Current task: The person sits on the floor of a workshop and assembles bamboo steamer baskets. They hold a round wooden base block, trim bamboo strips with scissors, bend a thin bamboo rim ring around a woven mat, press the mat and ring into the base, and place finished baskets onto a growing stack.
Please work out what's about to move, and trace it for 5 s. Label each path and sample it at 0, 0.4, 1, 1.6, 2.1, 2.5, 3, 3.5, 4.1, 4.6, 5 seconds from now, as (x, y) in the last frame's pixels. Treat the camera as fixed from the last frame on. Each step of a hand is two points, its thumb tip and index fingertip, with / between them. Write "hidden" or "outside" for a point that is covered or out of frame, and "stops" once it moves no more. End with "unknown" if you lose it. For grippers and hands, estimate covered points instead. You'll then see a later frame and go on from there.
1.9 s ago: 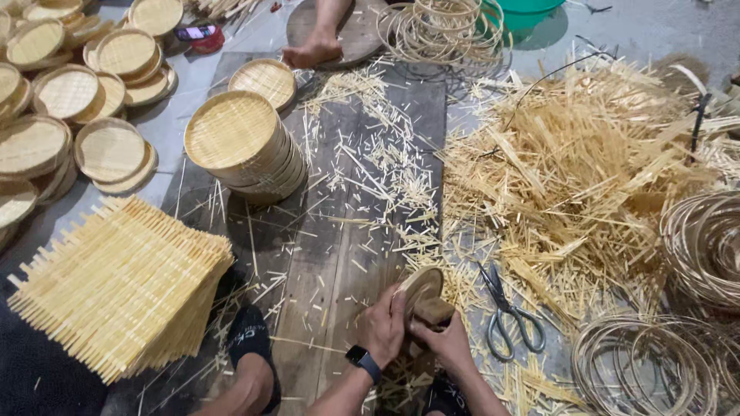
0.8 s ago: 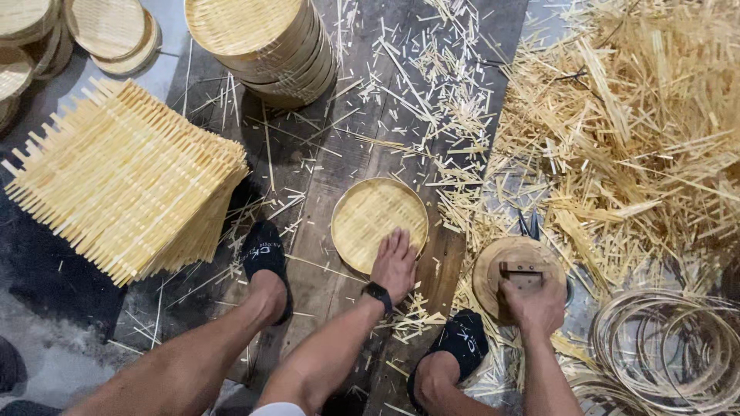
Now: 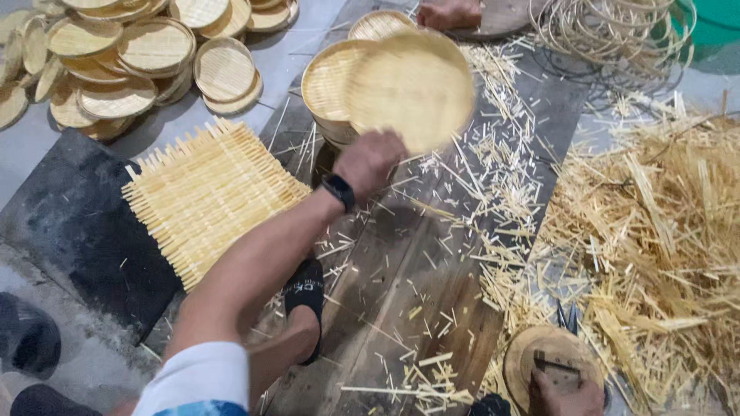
round wooden base block with handle: (553, 370) (548, 359) (546, 357) (543, 342) (457, 328) stops
round woven bamboo basket: (409, 92) (347, 73) (349, 76) (345, 81) stops
woven bamboo mat: (214, 196) (214, 196) (214, 196) (214, 196) (214, 196) (212, 195) (192, 171) (210, 193) stops
left hand: (386, 160)/(398, 152) (360, 128)/(360, 119) (355, 125)/(359, 122) (417, 218)/(424, 209) (372, 256)/(375, 238) (263, 239)/(243, 204) (218, 195)/(217, 179) (228, 244)/(218, 226) (220, 241)/(222, 213) (219, 251)/(208, 222) (222, 251)/(212, 223)
right hand: (534, 369)/(566, 360) (535, 375)/(569, 367) (537, 377)/(561, 361) (555, 359)/(550, 347) (472, 329)/(466, 331) (463, 359)/(461, 363) (465, 355)/(459, 359) (465, 355)/(460, 359) (466, 355)/(461, 358) (460, 339)/(446, 345) (461, 344)/(445, 348)

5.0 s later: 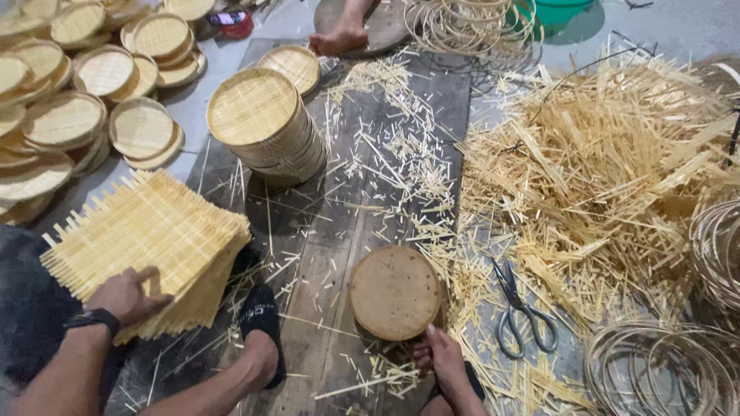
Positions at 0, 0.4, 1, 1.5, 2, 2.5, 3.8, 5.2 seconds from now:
woven bamboo mat: (143, 244) (115, 226) (145, 252) (102, 231) (308, 219) (391, 274) stops
thin bamboo rim ring: hidden hidden hidden hidden hidden hidden (641, 378) (387, 395)
left hand: (173, 300)/(157, 275) (199, 328)/(191, 302) (255, 358)/(254, 334) (270, 369)/(269, 348) (280, 291)/(279, 275) (342, 284)/(336, 279) (290, 255)/(269, 241) (365, 249)/(353, 299)
right hand: (430, 326)/(418, 335) (434, 319)/(424, 327) (445, 327)/(431, 331) (447, 326)/(434, 330) (477, 305)/(459, 305) (442, 296)/(440, 296) (619, 373)/(635, 373) (372, 299)/(381, 300)

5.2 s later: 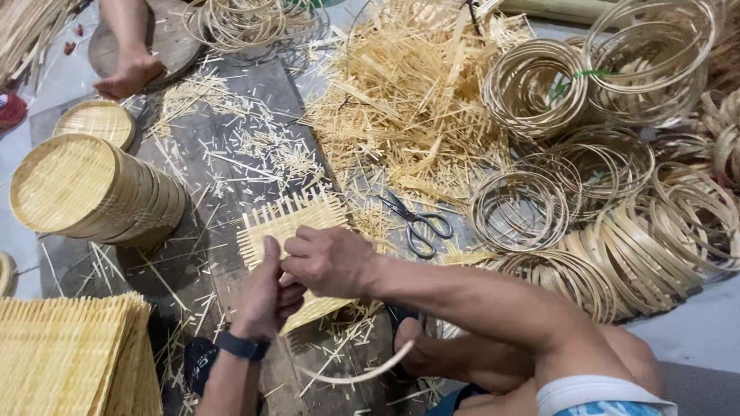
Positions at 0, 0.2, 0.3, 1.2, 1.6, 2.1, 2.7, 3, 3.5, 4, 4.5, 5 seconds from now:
woven bamboo mat: (298, 248) (298, 248) (298, 248) (298, 248) (298, 248) (298, 248) (298, 248) (298, 248) (298, 248) (311, 239) (310, 239) (313, 257)
thin bamboo rim ring: (349, 333) (356, 324) (360, 319) (326, 264) (321, 252) (325, 260) (330, 262) (332, 261) (335, 267) (338, 259) (336, 262) (337, 272)
left hand: (267, 237)/(281, 282) (267, 245)/(280, 287) (271, 244)/(287, 283) (252, 234)/(260, 252) (259, 259)/(262, 259) (280, 273)/(273, 271) (288, 273)/(282, 273) (289, 271)/(284, 271) (294, 276)/(290, 275) (311, 230)/(313, 228) (311, 229)/(312, 229) (312, 228)/(314, 236)
right hand: (294, 271)/(301, 266) (298, 268)/(298, 265) (298, 261)/(305, 260) (359, 189)/(354, 215) (360, 224)/(362, 220) (362, 234)/(364, 228) (362, 236)/(366, 232) (363, 234)/(367, 229) (362, 241)/(365, 234) (330, 317)/(316, 279) (324, 309)/(310, 284) (321, 224)/(322, 228)

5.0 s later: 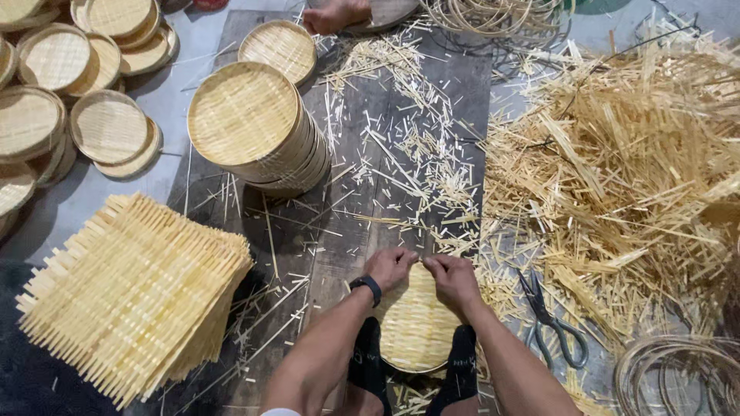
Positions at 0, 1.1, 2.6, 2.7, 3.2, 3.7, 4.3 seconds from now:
woven bamboo mat: (416, 317) (411, 313) (418, 319) (419, 322) (420, 322) (428, 331) (418, 326)
large dark metal scissors: (548, 320) (548, 320) (533, 348) (527, 354) (491, 350) (473, 316) (483, 314)
left hand: (414, 254)/(410, 261) (421, 271)/(402, 262) (426, 344)/(442, 312) (433, 345)/(430, 300) (444, 340)/(435, 298) (437, 363)/(446, 315) (436, 335)/(396, 284)
right hand: (428, 261)/(425, 263) (498, 282)/(497, 278) (514, 360)/(514, 375) (498, 361)/(494, 376) (482, 358)/(508, 345) (489, 330)/(509, 319) (487, 320)/(505, 308)

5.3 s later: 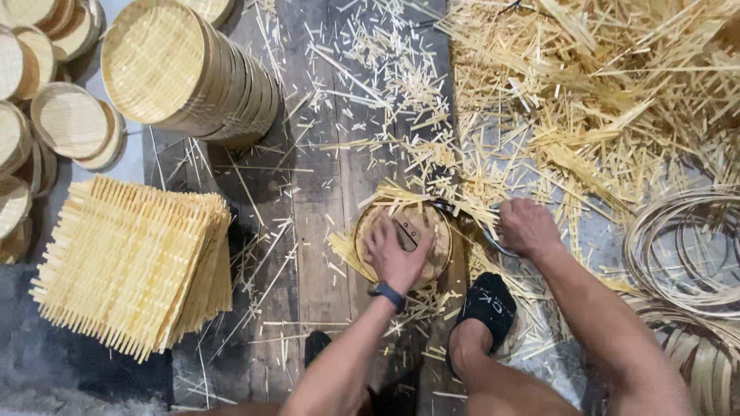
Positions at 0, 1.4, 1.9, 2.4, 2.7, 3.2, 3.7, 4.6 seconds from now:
round wooden base block with handle: (404, 242) (410, 235) (409, 235) (413, 242) (410, 241) (408, 243) (424, 255) (430, 252)
woven bamboo mat: (401, 240) (410, 233) (409, 235) (413, 242) (410, 241) (408, 243) (424, 255) (430, 252)
thin bamboo rim ring: (404, 242) (410, 235) (409, 235) (413, 242) (410, 241) (408, 243) (424, 255) (430, 252)
large dark metal scissors: (483, 220) (464, 211) (478, 211) (462, 209) (471, 214) (535, 179) (551, 204) (551, 204)
left hand: (434, 243)/(393, 208) (433, 258)/(408, 207) (433, 264)/(417, 204) (418, 275)/(436, 225) (401, 281)/(438, 236) (412, 274)/(432, 231) (421, 203)/(414, 200) (396, 224)/(387, 223)
right hand: (494, 222)/(504, 211) (488, 221)/(501, 205) (488, 219)/(503, 207) (477, 220)/(499, 199) (482, 226)/(498, 206) (525, 203)/(549, 200) (462, 237)/(469, 230) (470, 248)/(473, 248)

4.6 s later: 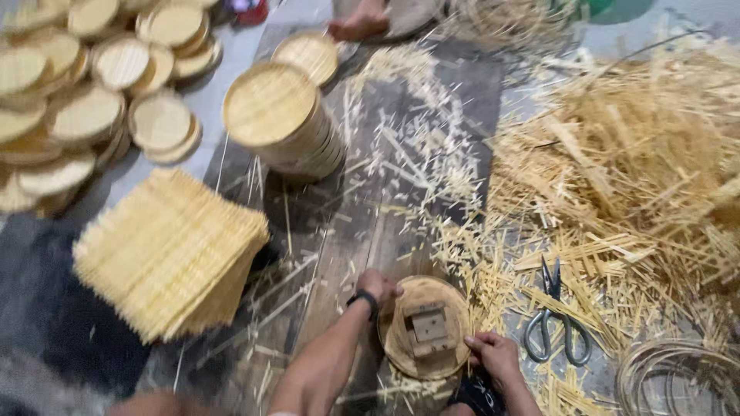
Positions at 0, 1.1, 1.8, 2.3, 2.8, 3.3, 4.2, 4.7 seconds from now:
round wooden base block with handle: (425, 328) (433, 322) (424, 313) (452, 272) (505, 315) (495, 326) (456, 338) (435, 288)
woven bamboo mat: (425, 328) (433, 324) (418, 308) (449, 264) (385, 284) (378, 288) (274, 95) (273, 94)
thin bamboo rim ring: (425, 328) (433, 324) (418, 308) (449, 264) (385, 284) (378, 288) (274, 95) (273, 94)
left hand: (401, 291)/(391, 288) (406, 346)/(411, 343) (388, 314)/(387, 289) (422, 263)/(424, 251) (347, 259)/(352, 264) (425, 283)/(399, 265) (285, 143)/(290, 140) (269, 246)/(234, 197)
right hand: (465, 336)/(467, 337) (467, 349)/(461, 357) (422, 349)/(473, 292) (434, 300)/(478, 276) (527, 339)/(527, 309) (522, 357)/(521, 324) (500, 338)/(496, 332) (463, 328)/(453, 333)

